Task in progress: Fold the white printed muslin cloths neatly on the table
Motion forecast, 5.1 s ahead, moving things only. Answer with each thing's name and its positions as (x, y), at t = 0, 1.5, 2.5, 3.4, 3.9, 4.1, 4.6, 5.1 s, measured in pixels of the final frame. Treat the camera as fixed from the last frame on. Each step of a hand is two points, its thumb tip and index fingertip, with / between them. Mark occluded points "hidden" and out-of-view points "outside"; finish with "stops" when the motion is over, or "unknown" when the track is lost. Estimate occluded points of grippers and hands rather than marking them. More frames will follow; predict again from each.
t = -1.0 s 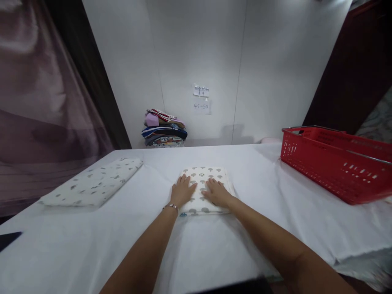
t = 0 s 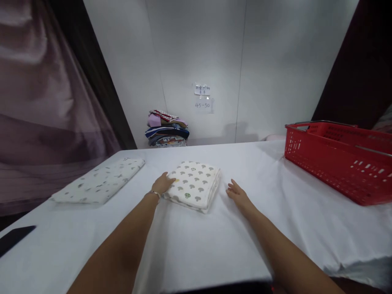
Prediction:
left hand: (174, 176)/(169, 171) (171, 216)/(188, 205) (168, 203)/(173, 193) (188, 202)/(191, 201) stops
right hand: (226, 189)/(231, 179) (220, 178)/(223, 175) (216, 196)/(213, 189) (203, 200)/(201, 202) (203, 196)/(203, 201) (202, 200)/(201, 202) (207, 198)/(199, 200) (205, 199)/(200, 200)

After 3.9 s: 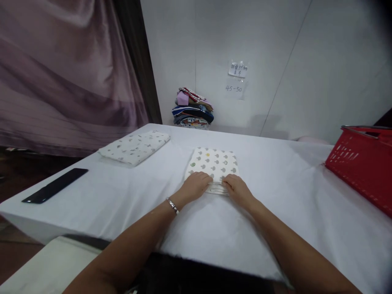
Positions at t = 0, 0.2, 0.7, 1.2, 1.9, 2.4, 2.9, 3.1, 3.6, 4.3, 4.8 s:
left hand: (208, 185)/(211, 184) (207, 183)/(210, 184) (206, 183)/(209, 184) (208, 183)/(210, 185) (207, 185)/(208, 188) (207, 188)/(211, 189) (207, 188)/(209, 189) (207, 188)/(210, 187) (209, 188)/(208, 190) (212, 190)/(211, 195) (212, 174)/(212, 172)
right hand: (224, 182)/(223, 187) (222, 185)/(220, 186) (228, 185)/(219, 185) (225, 185)/(219, 185) (228, 187)/(221, 188) (226, 190)/(220, 189) (225, 191)/(219, 189) (226, 190)/(219, 188) (225, 192)/(218, 193) (210, 169)/(208, 161) (209, 174)/(207, 164)

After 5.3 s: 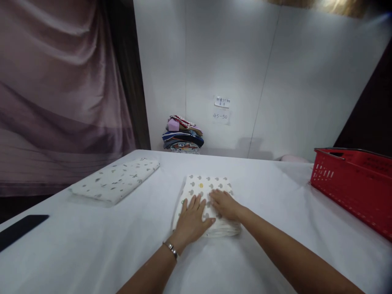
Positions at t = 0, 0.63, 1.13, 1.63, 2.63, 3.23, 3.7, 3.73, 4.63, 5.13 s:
white mushroom-print muslin cloth: (206, 203) (207, 203) (208, 206) (209, 203) (228, 198) (233, 201) (232, 197) (232, 197) stops
left hand: (213, 219)/(206, 201) (214, 221)/(206, 201) (214, 221)/(205, 201) (214, 220)/(206, 202) (198, 210)/(209, 198) (218, 226)/(224, 219) (225, 228)/(227, 225) (226, 228)/(227, 227) (223, 224)/(224, 223) (221, 221)/(220, 227)
right hand: (211, 201)/(208, 192) (199, 185)/(204, 176) (186, 189)/(188, 182) (221, 184)/(221, 179) (258, 199)/(260, 202) (242, 221)/(234, 216) (242, 221)/(233, 217) (243, 220)/(234, 216) (266, 205)/(262, 196) (267, 205)/(262, 197)

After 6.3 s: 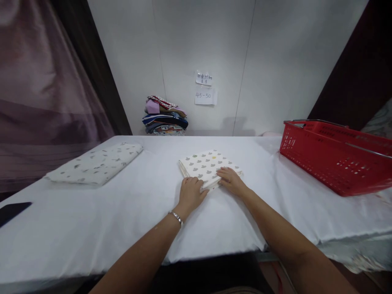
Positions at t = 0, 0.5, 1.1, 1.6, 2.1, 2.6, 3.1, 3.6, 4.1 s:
left hand: (207, 190)/(204, 187) (206, 183)/(204, 186) (206, 183)/(204, 186) (206, 182)/(208, 181) (204, 185)/(208, 184) (200, 187)/(208, 182) stops
right hand: (220, 181)/(215, 174) (218, 180)/(214, 173) (219, 183)/(216, 183) (218, 182)/(215, 184) (219, 184)/(216, 185) (225, 179)/(222, 178) (227, 176)/(222, 174) stops

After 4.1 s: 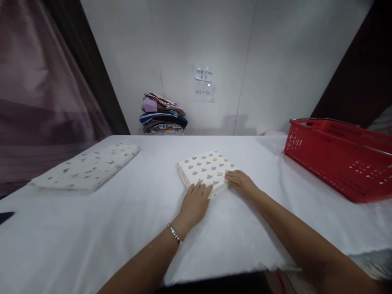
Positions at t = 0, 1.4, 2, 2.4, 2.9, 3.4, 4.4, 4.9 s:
left hand: (207, 197)/(212, 187) (215, 206)/(209, 189) (201, 174)/(190, 168) (202, 178)/(189, 169) (200, 166)/(186, 162) (199, 168)/(186, 163) (191, 174)/(179, 169) (188, 169)/(184, 164)
right hand: (230, 181)/(223, 179) (189, 177)/(187, 169) (193, 171)/(189, 167) (208, 163)/(209, 156) (208, 163)/(208, 157) (203, 161)/(204, 155) (222, 164)/(226, 158) (226, 169)/(230, 164)

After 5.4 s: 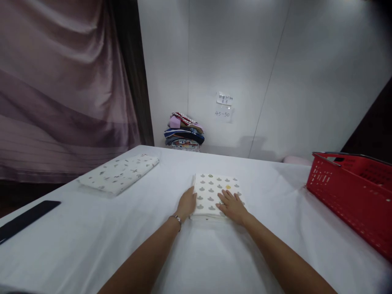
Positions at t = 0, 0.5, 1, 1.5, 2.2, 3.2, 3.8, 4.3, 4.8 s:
left hand: (194, 194)/(195, 187) (205, 197)/(203, 190) (207, 194)/(203, 187) (207, 194)/(202, 186) (210, 186)/(202, 179) unknown
right hand: (217, 204)/(218, 195) (218, 204)/(218, 195) (211, 208)/(211, 198) (219, 191)/(221, 183) (225, 190)/(226, 182) (221, 194)/(222, 187) (221, 199)/(223, 191) (227, 204)/(227, 196) (231, 202)/(234, 192)

